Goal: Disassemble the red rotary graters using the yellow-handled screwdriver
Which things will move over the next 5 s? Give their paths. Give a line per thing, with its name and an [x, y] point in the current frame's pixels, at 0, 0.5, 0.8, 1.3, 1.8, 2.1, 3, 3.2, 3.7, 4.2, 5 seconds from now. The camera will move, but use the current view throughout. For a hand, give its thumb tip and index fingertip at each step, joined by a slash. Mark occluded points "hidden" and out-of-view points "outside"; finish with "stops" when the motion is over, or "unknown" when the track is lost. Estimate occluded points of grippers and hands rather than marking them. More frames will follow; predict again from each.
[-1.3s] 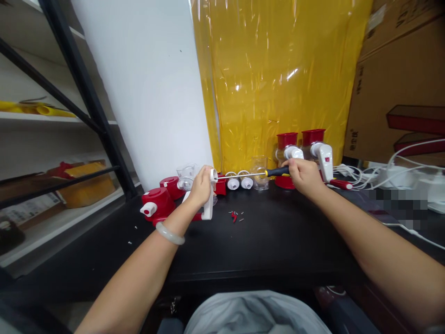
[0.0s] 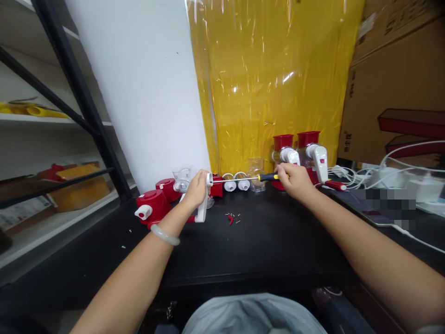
yellow and black screwdriver: [257, 177] [266, 191] [260, 183] [261, 178] [266, 188] [263, 180] [262, 183] [263, 180] [263, 186] [259, 178] [258, 178]
white crank handle with red grip: [202, 204] [218, 187] [205, 192] [205, 207] [217, 186] [207, 185] [207, 185] [204, 185] [205, 188] [200, 184] [201, 184]
left hand: [205, 171]/[210, 179] [220, 183]/[219, 179] [210, 175]/[212, 176] [209, 174]/[213, 182] [219, 182]/[217, 178] [209, 176]/[210, 175] [208, 180]/[210, 174] [203, 184]/[207, 174] [195, 184]/[202, 175] [190, 189]/[197, 174] [185, 180]/[195, 171]
right hand: [275, 168]/[276, 176] [271, 182]/[280, 197] [275, 171]/[279, 186] [275, 170]/[279, 175] [274, 176]/[280, 193] [281, 166]/[284, 182] [273, 165]/[274, 179] [278, 165]/[285, 183] [283, 184]/[285, 184] [288, 154]/[279, 167] [280, 171]/[283, 172]

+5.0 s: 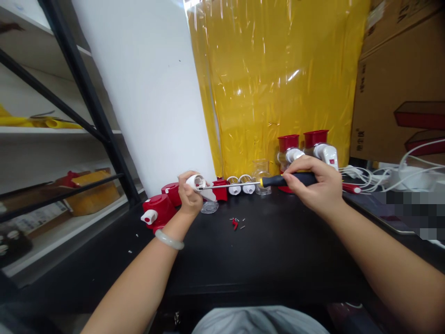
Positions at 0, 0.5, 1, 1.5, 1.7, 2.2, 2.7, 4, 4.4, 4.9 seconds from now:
yellow and black screwdriver: [259, 183] [268, 179] [264, 187] [261, 195] [261, 199] stops
white crank handle with red grip: [203, 189] [210, 198] [218, 207] [216, 203] [216, 200] [215, 192] [219, 193] [220, 198] [225, 201] [229, 199]
right hand: [283, 175]/[287, 176] [287, 165]/[286, 168] [277, 175]/[278, 182] [270, 190]/[274, 192] [272, 200]/[273, 198] [220, 190]/[224, 200] [226, 190]/[227, 199] [219, 205]/[222, 192] [225, 195]/[225, 188] [232, 191]/[229, 184]

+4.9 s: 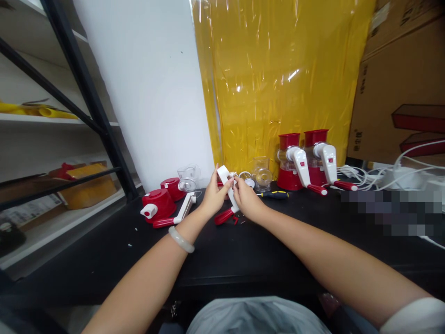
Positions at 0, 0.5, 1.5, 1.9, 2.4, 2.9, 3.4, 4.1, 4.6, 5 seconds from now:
yellow and black screwdriver: [263, 194] [263, 194] [263, 194] [261, 195] [263, 183] [264, 179] stops
white crank handle with red grip: [230, 195] [224, 199] [220, 204] [219, 205] [215, 204] stops
white crank cover strip: [233, 190] [235, 184] [237, 205] [241, 206] stops
left hand: [231, 179]/[220, 165] [228, 179]/[224, 174] [228, 186]/[226, 188] [227, 189]/[225, 193] [222, 188]/[222, 179] [223, 188]/[224, 181] stops
right hand: [234, 187]/[230, 180] [240, 186]/[235, 184] [239, 201]/[237, 201] [265, 194]/[269, 191] [272, 183]/[275, 183] [277, 176]/[280, 176] [276, 176]/[279, 177] [276, 176]/[279, 177] [276, 175]/[279, 177] [275, 177]/[277, 171]

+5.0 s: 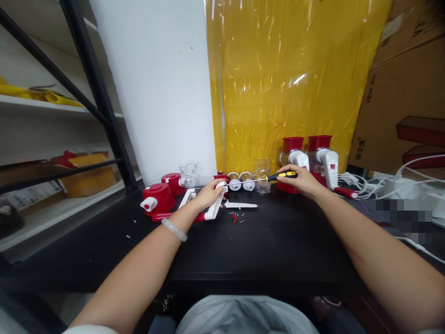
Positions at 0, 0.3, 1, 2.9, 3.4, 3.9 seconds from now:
right hand: [276, 178]/[278, 173] [288, 158]/[287, 165] [279, 172]/[283, 171] [284, 167]/[284, 171] [286, 175]/[288, 163] [283, 167]/[286, 174]

